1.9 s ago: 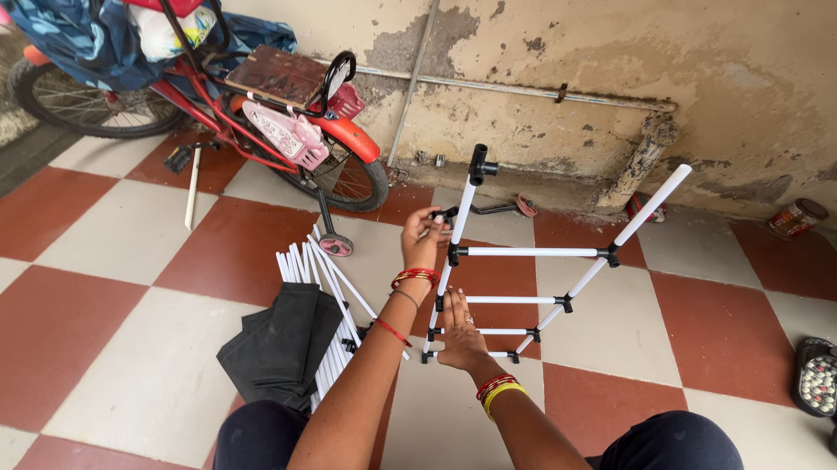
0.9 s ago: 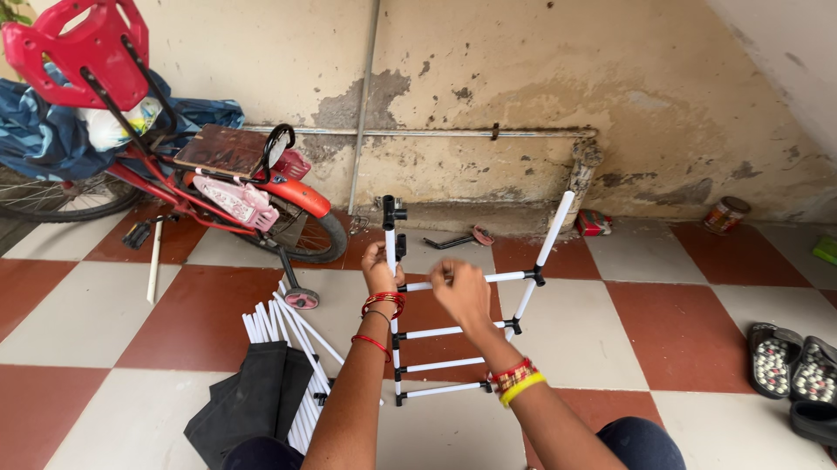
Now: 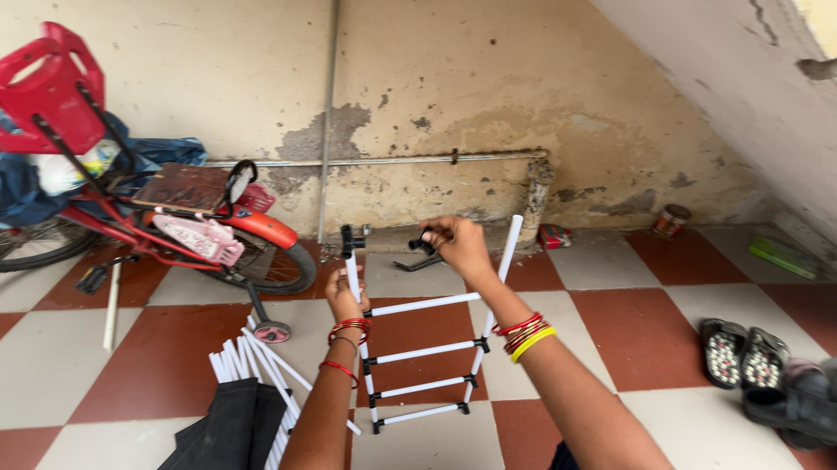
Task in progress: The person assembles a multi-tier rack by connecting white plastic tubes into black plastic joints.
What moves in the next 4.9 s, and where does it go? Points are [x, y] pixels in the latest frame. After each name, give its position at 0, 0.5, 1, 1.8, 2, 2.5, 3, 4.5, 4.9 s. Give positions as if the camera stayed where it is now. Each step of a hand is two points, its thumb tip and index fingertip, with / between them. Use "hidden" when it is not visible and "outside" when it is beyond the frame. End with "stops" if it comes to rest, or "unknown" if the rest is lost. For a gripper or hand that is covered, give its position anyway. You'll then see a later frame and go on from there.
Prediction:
white tube rack frame: [424, 333] [427, 334] [430, 333] [428, 334] [430, 332] [423, 327] [419, 319] [424, 315] [423, 313]
black plastic joint: [422, 243] [519, 208] [522, 217] [516, 218] [520, 219] [508, 222] [503, 215] stops
left hand: [340, 270]/[358, 268] [340, 272]/[358, 271] [341, 274]/[358, 274] [352, 195]/[374, 211] [356, 205]/[370, 210] [345, 210]/[361, 236] [344, 211]/[354, 227] [348, 209]/[364, 232] [349, 208]/[366, 231]
right hand: [425, 236]/[422, 225] [519, 200]/[513, 189] [522, 215]/[510, 206] [520, 215]/[509, 206] [522, 215]/[513, 206] [510, 215]/[513, 207] [504, 210]/[515, 204] [503, 198]/[514, 206] [512, 196]/[515, 187]

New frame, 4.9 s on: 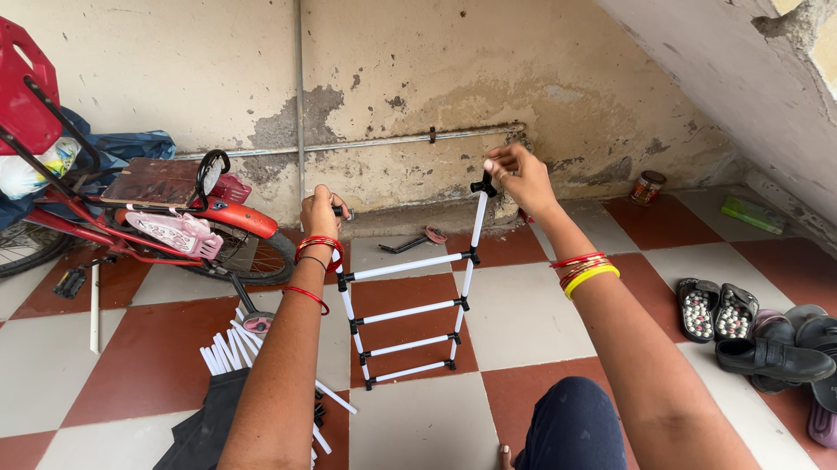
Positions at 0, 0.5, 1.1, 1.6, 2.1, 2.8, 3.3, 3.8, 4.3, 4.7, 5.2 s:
left hand: [323, 190]/[343, 213] [320, 185]/[342, 209] [327, 186]/[349, 212] [325, 184]/[348, 209] [296, 210]/[334, 198] [352, 294]/[347, 271] [346, 286]/[345, 276] [353, 302]/[351, 289] [328, 365]/[330, 361] [288, 435]/[294, 428] [306, 460]/outside
right hand: [488, 167]/[491, 158] [482, 179]/[483, 160] [488, 176]/[493, 153] [360, 282]/[364, 250] [369, 321]/[353, 265] [374, 323]/[348, 268] [367, 346]/[356, 299] [365, 368]/[361, 316] [363, 367]/[360, 315] [364, 363]/[358, 313] [365, 359]/[357, 310]

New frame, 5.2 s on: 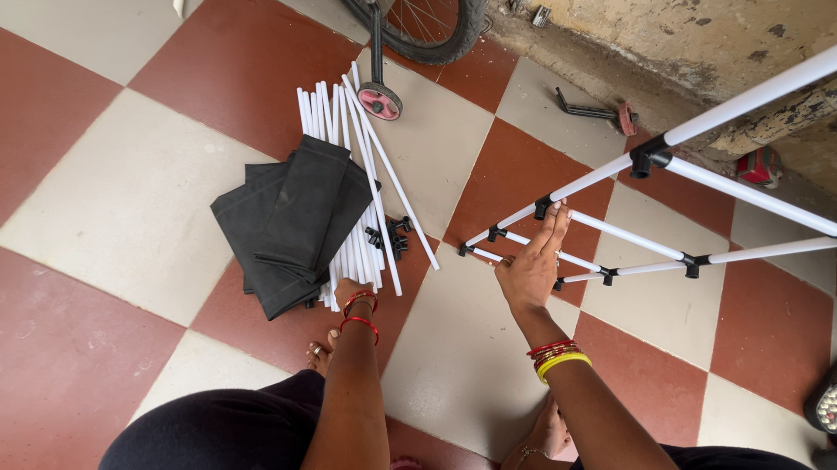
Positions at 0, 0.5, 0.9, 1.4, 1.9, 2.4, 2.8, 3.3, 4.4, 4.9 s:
white tube rack frame: [660, 222] [663, 215] [655, 216] [660, 230] [664, 222] [653, 211] [651, 203] [651, 200] [646, 211] [634, 206]
white plastic tube: hidden hidden hidden hidden hidden hidden hidden [372, 241] [480, 99] outside
left hand: [373, 285]/[363, 291] [379, 289]/[365, 290] [381, 288]/[377, 296] [399, 282]/[394, 287] [359, 278]/[344, 274] [363, 279]/[361, 278] [377, 283]/[369, 286] [388, 290]/[373, 286] [432, 139]/[435, 161] outside/[639, 33]
right hand: [518, 259]/[558, 204] [517, 256]/[559, 203] [510, 262]/[555, 205] [514, 276]/[551, 212] [519, 275]/[556, 207] [509, 252]/[557, 196] [511, 246]/[555, 190] [513, 244]/[553, 189] [509, 263]/[545, 197] [523, 274]/[539, 192]

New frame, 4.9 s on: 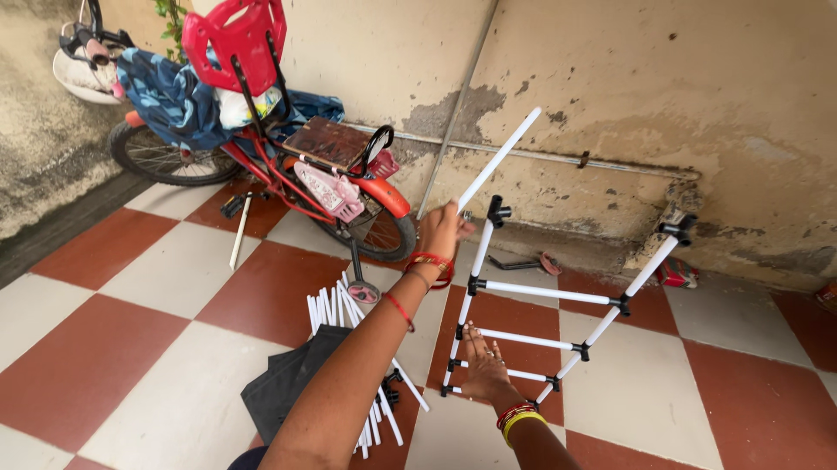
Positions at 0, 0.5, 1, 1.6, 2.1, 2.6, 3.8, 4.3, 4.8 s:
white plastic tube: [494, 163] [525, 150] [536, 156] [550, 173] [585, 211] [577, 222] [570, 230] [574, 228] [582, 230]
left hand: [451, 202]/[467, 225] [499, 177]/[501, 201] [500, 174]/[499, 206] [502, 182]/[495, 218] [494, 175]/[506, 209] [491, 175]/[503, 206] [484, 175]/[498, 208] [494, 174]/[506, 208] [487, 176]/[498, 212]
right hand: [473, 394]/[467, 327] [470, 387]/[460, 330] [491, 315]/[477, 306] [539, 187]/[531, 186] [556, 202]/[552, 210] [547, 214]/[545, 222] [541, 216]/[539, 225] [536, 215]/[530, 225] [545, 230]/[564, 221]

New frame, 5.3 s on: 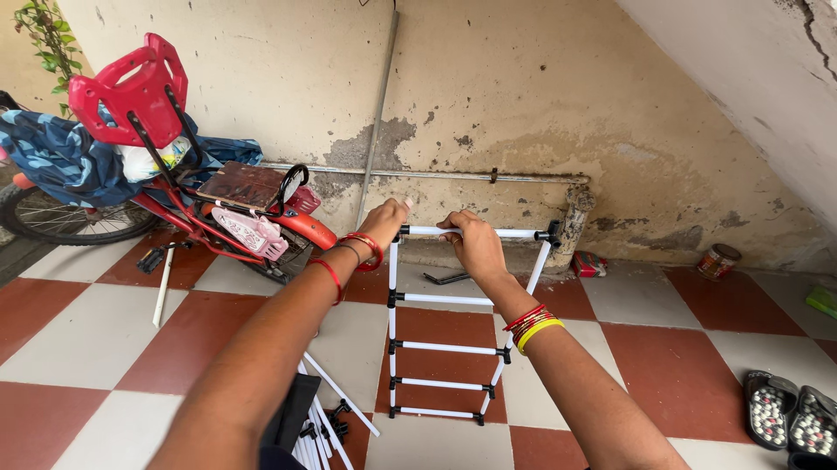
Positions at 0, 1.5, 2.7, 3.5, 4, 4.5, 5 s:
white plastic tube: [472, 232] [477, 226] [461, 228] [455, 229] stops
left hand: [405, 203]/[398, 216] [405, 215]/[401, 221] [425, 222]/[442, 192] [501, 235]/[516, 224] [496, 236]/[519, 227] [501, 240]/[518, 232] [502, 240]/[512, 234]
right hand: [444, 235]/[444, 228] [441, 226]/[436, 225] [529, 224]/[525, 217] stops

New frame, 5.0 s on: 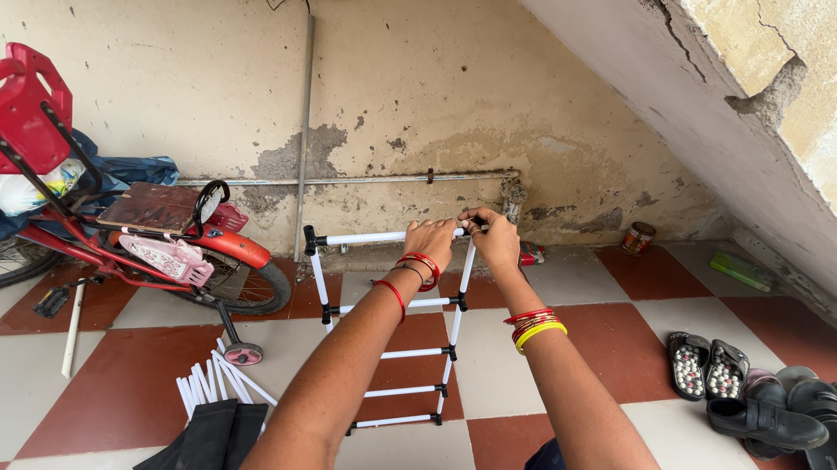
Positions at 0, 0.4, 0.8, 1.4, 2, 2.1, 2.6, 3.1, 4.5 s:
white plastic tube: [392, 236] [391, 237] [398, 237] [405, 237] [408, 239] [408, 239] [410, 243] stops
left hand: [442, 242]/[451, 235] [441, 242]/[450, 232] [370, 219]/[381, 210] [320, 218]/[347, 245] [327, 222]/[352, 253] [328, 223]/[351, 257] [329, 229]/[351, 258] [329, 232]/[342, 260] [359, 237]/[350, 257]
right hand: [464, 224]/[465, 216] [461, 224]/[461, 214] [466, 225]/[465, 214] [478, 221]/[472, 226] [476, 218]/[475, 227] [477, 219]/[475, 225] [489, 203]/[463, 233] [491, 211]/[474, 229] [488, 213]/[474, 234]

